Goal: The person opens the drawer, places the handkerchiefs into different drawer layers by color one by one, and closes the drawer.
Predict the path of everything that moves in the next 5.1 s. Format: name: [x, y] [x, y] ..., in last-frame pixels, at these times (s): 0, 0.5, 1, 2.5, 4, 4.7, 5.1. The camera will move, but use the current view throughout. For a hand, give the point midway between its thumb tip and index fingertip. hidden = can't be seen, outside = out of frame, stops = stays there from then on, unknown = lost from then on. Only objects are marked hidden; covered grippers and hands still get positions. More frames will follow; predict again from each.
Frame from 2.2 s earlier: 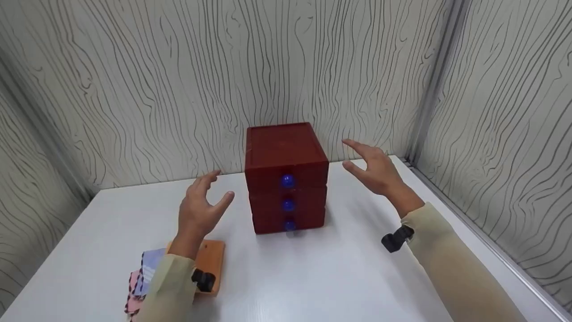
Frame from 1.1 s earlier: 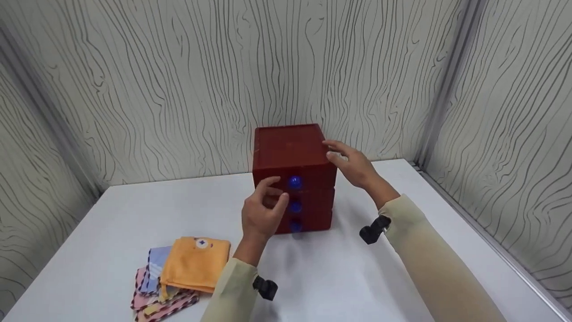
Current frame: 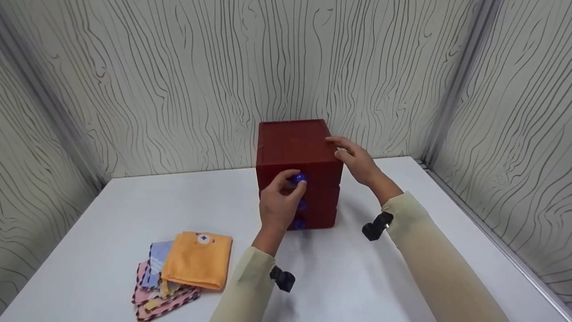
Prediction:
red drawer with blue knob: [301, 175] [302, 175] [303, 181] [309, 204] [312, 212] stops
left hand: [309, 185] [310, 187] [311, 194] [322, 231] [279, 277] [237, 284] [234, 286]

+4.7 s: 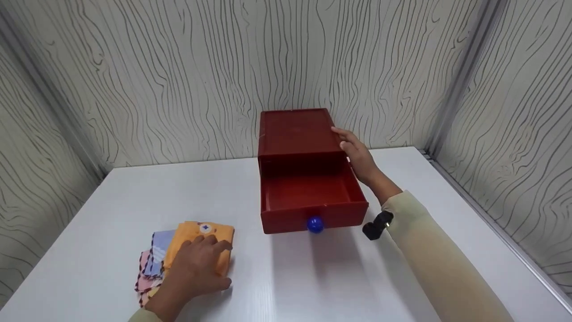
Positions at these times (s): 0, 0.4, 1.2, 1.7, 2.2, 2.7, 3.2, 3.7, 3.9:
folded orange handkerchief: [201, 241] [203, 240] [202, 240] [204, 238] [205, 232] [203, 227] [205, 217] [208, 192] [209, 177]
left hand: [239, 273] [236, 275] [233, 269] [232, 263] [219, 250] [207, 236] [200, 218] [195, 196] [194, 183]

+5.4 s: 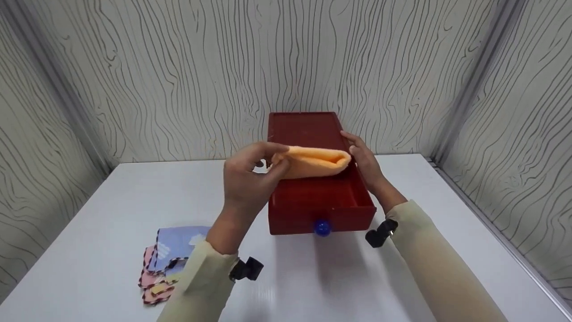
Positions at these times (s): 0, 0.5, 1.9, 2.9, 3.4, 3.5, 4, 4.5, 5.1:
folded orange handkerchief: [309, 163] [316, 167] [316, 185] [307, 182] stops
left hand: [294, 162] [304, 168] [310, 183] [309, 204] [326, 235] [329, 236] [329, 231] [325, 222] [324, 215]

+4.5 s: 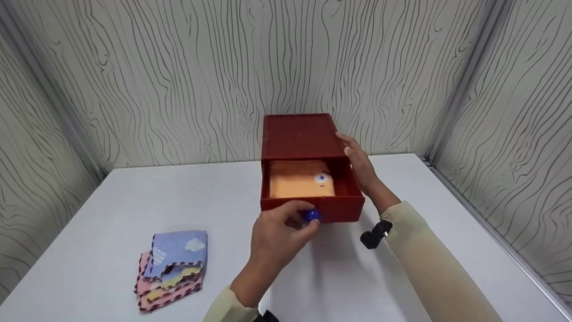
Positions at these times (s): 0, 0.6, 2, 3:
red drawer with blue knob: [313, 203] [312, 197] [306, 171] [305, 170]
left hand: [322, 223] [321, 216] [315, 180] [307, 206]

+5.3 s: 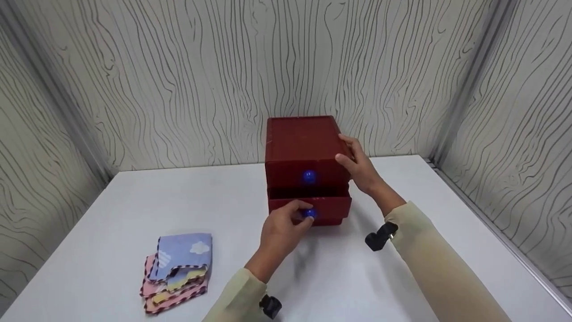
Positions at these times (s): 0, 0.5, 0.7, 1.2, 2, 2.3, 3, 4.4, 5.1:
red drawer with blue knob: [310, 205] [311, 208] [311, 208] [312, 211] [314, 221] [314, 223] [316, 229] stops
left hand: [319, 221] [320, 226] [320, 228] [321, 233] [326, 251] [324, 253] [329, 265] [229, 266] [208, 274]

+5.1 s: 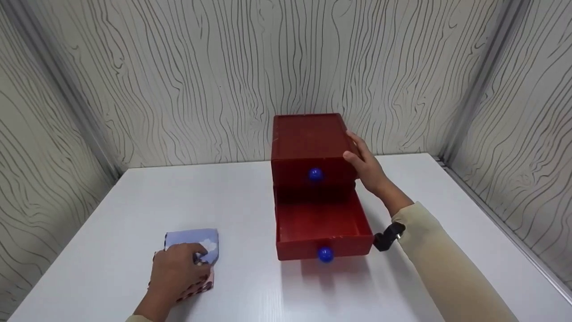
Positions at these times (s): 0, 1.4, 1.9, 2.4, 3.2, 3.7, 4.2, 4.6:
blue cloud-pattern handkerchief: [193, 244] [199, 228] [217, 222] [248, 191] [305, 180] [317, 189] [316, 195] [311, 194]
left hand: [215, 270] [203, 238] [217, 228] [241, 201] [298, 191] [312, 205] stops

